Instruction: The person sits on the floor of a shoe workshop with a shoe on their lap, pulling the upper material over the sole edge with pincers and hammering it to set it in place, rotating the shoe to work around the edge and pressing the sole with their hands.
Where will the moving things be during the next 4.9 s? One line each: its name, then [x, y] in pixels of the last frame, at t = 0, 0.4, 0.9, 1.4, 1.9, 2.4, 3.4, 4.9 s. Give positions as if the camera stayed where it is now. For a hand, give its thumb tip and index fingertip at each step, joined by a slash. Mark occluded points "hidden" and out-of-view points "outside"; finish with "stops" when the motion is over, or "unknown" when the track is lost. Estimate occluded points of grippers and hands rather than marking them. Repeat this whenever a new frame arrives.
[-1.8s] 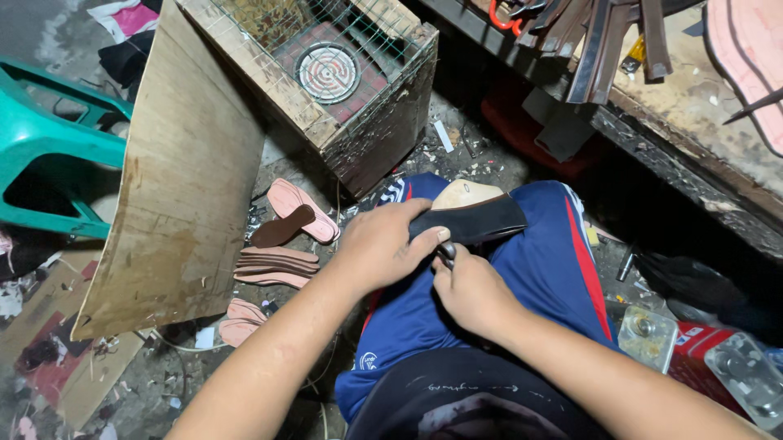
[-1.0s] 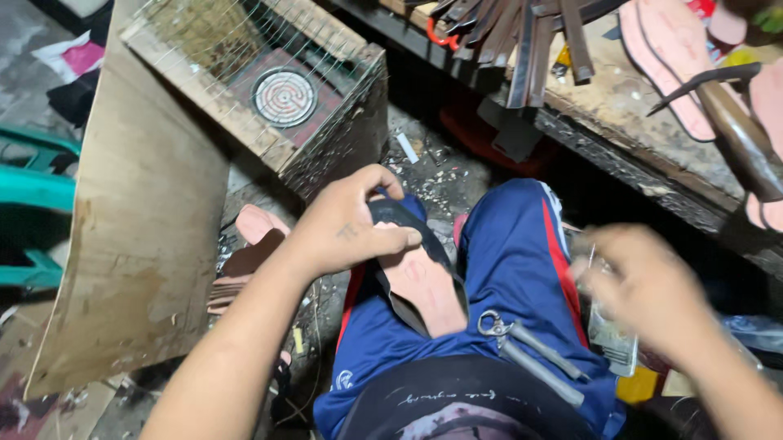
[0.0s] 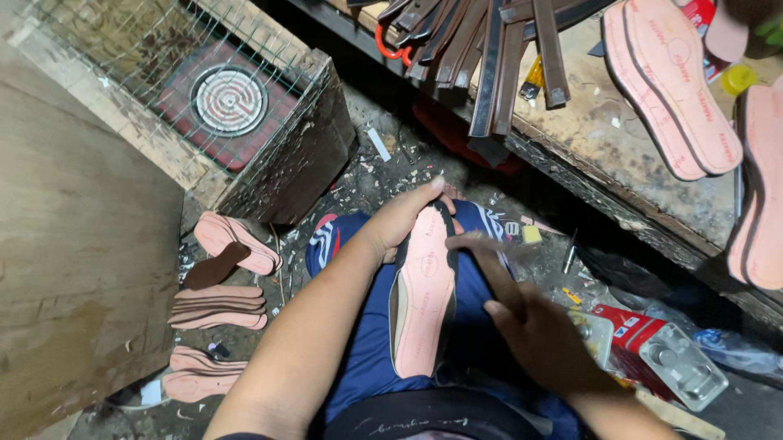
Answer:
black shoe on a last with pink insole: [423, 288] [424, 289] [422, 293] [405, 302] [323, 300] [270, 324] [291, 312] [367, 368]
cobbler's hammer with wooden handle: [499, 279] [518, 238] [473, 236] [557, 247] [482, 362] [390, 333] [446, 309] [688, 188]
left hand: [438, 178]/[452, 210] [426, 171]/[455, 207] [422, 164]/[462, 203] [407, 241]/[415, 220] [349, 323]/[352, 269] [293, 341]/[284, 292] [315, 328]/[300, 279] [335, 311]/[392, 302]
right hand: [508, 307]/[524, 307] [513, 276]/[522, 277] [488, 252]/[497, 251] [526, 286]/[529, 266] [465, 351]/[473, 286] [419, 340]/[428, 274] [448, 329]/[455, 284] [450, 359]/[429, 318]

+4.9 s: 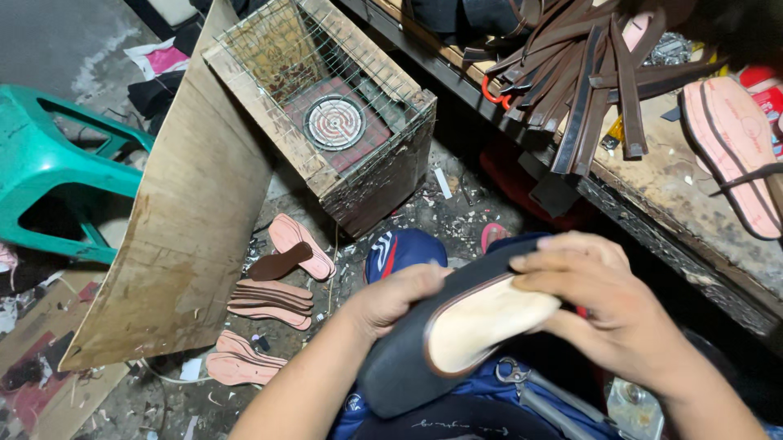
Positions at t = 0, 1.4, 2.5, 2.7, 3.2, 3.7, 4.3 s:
black shoe on a last with pink insole: [462, 324] [447, 281] [452, 323] [454, 333] [461, 332] [470, 336] [422, 262]
cobbler's hammer with wooden handle: [773, 189] [773, 189] [773, 189] [773, 189] [773, 189] [773, 189] outside
left hand: [443, 272]/[481, 283] [446, 302]/[434, 274] [468, 314]/[475, 237] [466, 301]/[483, 242] [461, 287]/[483, 246] [474, 293]/[498, 253] [418, 258]/[406, 193]
right hand: [540, 323]/[532, 280] [485, 278]/[477, 256] [536, 356]/[533, 320] [491, 300]/[488, 277] [497, 273]/[499, 270] [496, 277]/[507, 273] [776, 244]/outside

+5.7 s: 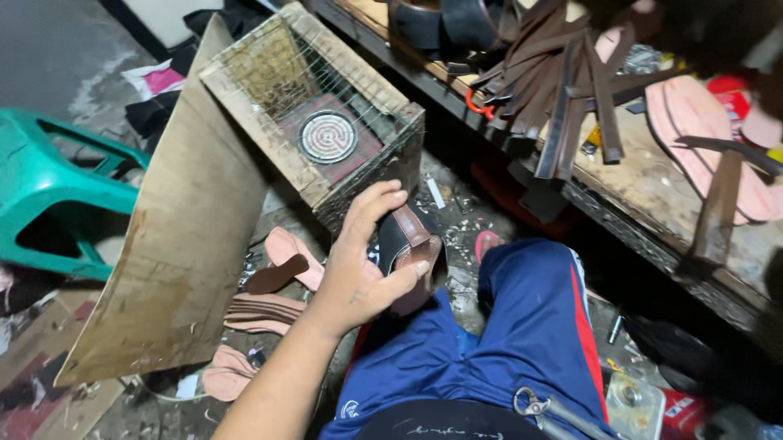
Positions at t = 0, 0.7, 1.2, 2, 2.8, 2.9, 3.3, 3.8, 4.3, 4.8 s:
black shoe on a last with pink insole: [410, 251] [432, 237] [409, 262] [408, 284] [403, 238] [405, 241] [452, 305] [476, 329] [480, 335] [440, 230]
metal pincers with gray handles: [553, 416] [553, 416] [553, 416] [553, 416] [582, 398] [581, 404] [505, 378] [543, 394] [549, 390] [490, 256]
thin metal rod: hidden [456, 296] [488, 326] hidden hidden hidden [779, 264] stops
left hand: [418, 269]/[398, 196] [448, 275]/[431, 187] [414, 293]/[404, 225] [423, 324]/[400, 242] [424, 269]/[390, 184] [426, 274]/[395, 188] [466, 332]/[455, 250] [490, 352]/[489, 281] [502, 357]/[508, 293] [453, 247]/[453, 195]

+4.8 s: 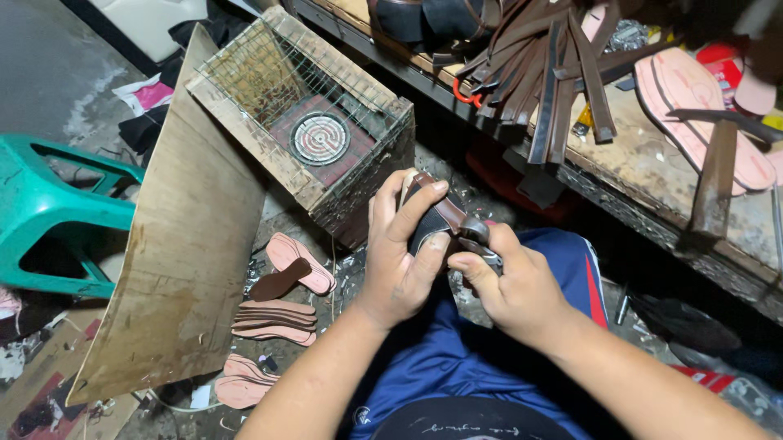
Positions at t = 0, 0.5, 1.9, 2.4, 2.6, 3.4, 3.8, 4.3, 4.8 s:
black shoe on a last with pink insole: [431, 222] [516, 237] [485, 277] [481, 288] [481, 292] [494, 257] [446, 291] [422, 268] [469, 293]
metal pincers with gray handles: [483, 244] [561, 303] [610, 356] [600, 357] [608, 351] [586, 356] [521, 387] [479, 338] [534, 347]
left hand: [445, 239]/[440, 186] [525, 252]/[532, 210] [552, 302]/[555, 268] [546, 330]/[563, 285] [544, 332]/[564, 290] [488, 288]/[513, 212] [452, 320]/[441, 232] [442, 299]/[411, 214] [471, 309]/[456, 233]
right hand: [463, 265]/[475, 239] [535, 285]/[525, 288] [566, 350]/[551, 327] [576, 360]/[551, 348] [567, 368]/[566, 375] [539, 369]/[526, 360] [491, 360]/[463, 350] [460, 323]/[449, 321] [506, 360]/[521, 348]

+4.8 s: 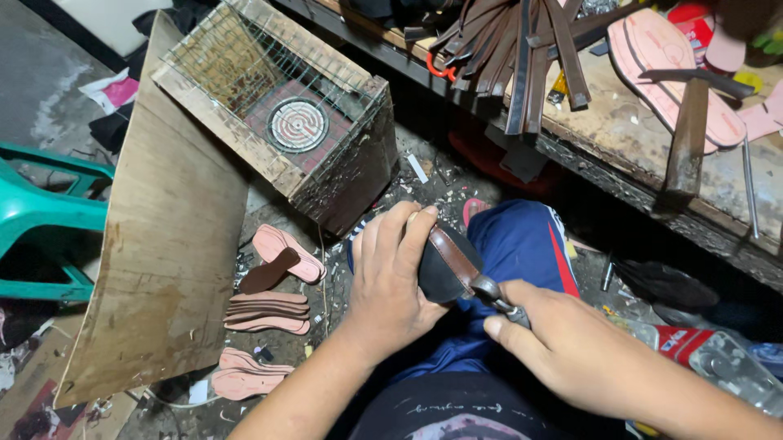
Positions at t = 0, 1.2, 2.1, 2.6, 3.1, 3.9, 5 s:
black shoe on a last with pink insole: [445, 263] [435, 198] [474, 242] [503, 242] [488, 249] [471, 294] [447, 285]
metal pincers with gray handles: [507, 308] [478, 250] [556, 316] [544, 303] [566, 326] [541, 364] hidden
left hand: [450, 279]/[427, 203] [449, 217]/[443, 138] [537, 257]/[547, 227] [539, 257]/[549, 215] [548, 266]/[558, 227] [474, 251]/[502, 237] [461, 305]/[440, 262]
right hand: [486, 327]/[502, 315] [464, 235]/[458, 237] [545, 293]/[526, 292] [551, 291]/[518, 283] [552, 304]/[538, 316] [523, 316]/[524, 270] [487, 276]/[478, 247]

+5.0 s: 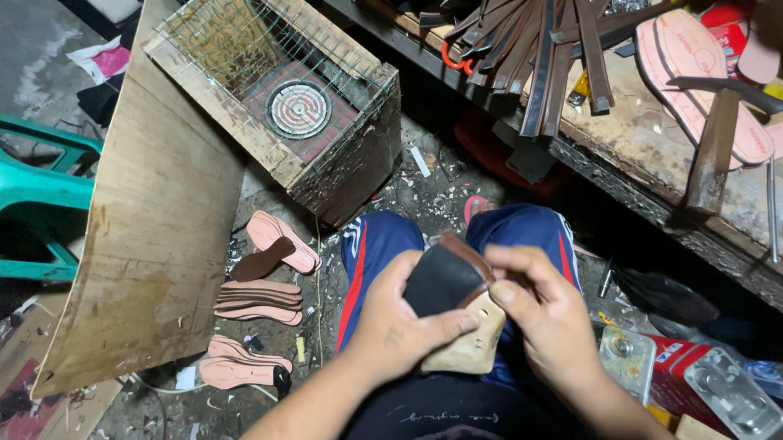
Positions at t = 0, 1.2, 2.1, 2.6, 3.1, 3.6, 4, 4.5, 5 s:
black shoe on a last with pink insole: [455, 299] [401, 269] [464, 234] [482, 253] [478, 262] [476, 256] [478, 249] [477, 242] [479, 256]
metal pincers with gray handles: hidden hidden [534, 375] [550, 298] [533, 303] [527, 295] [510, 284] [520, 273] [512, 281]
left hand: [471, 324]/[449, 274] [386, 231]/[386, 217] [456, 241]/[456, 209] [489, 273]/[476, 244] [486, 296]/[490, 249] [483, 279]/[487, 239] [494, 261]/[484, 232] [496, 255]/[481, 224] [493, 270]/[509, 211]
right hand: [499, 292]/[489, 258] [422, 330]/[440, 254] [517, 394]/[537, 358] [539, 318]/[543, 277] [529, 322]/[537, 295] [526, 317]/[533, 298] [521, 310]/[528, 291] [517, 293]/[529, 268] [510, 303]/[517, 280]

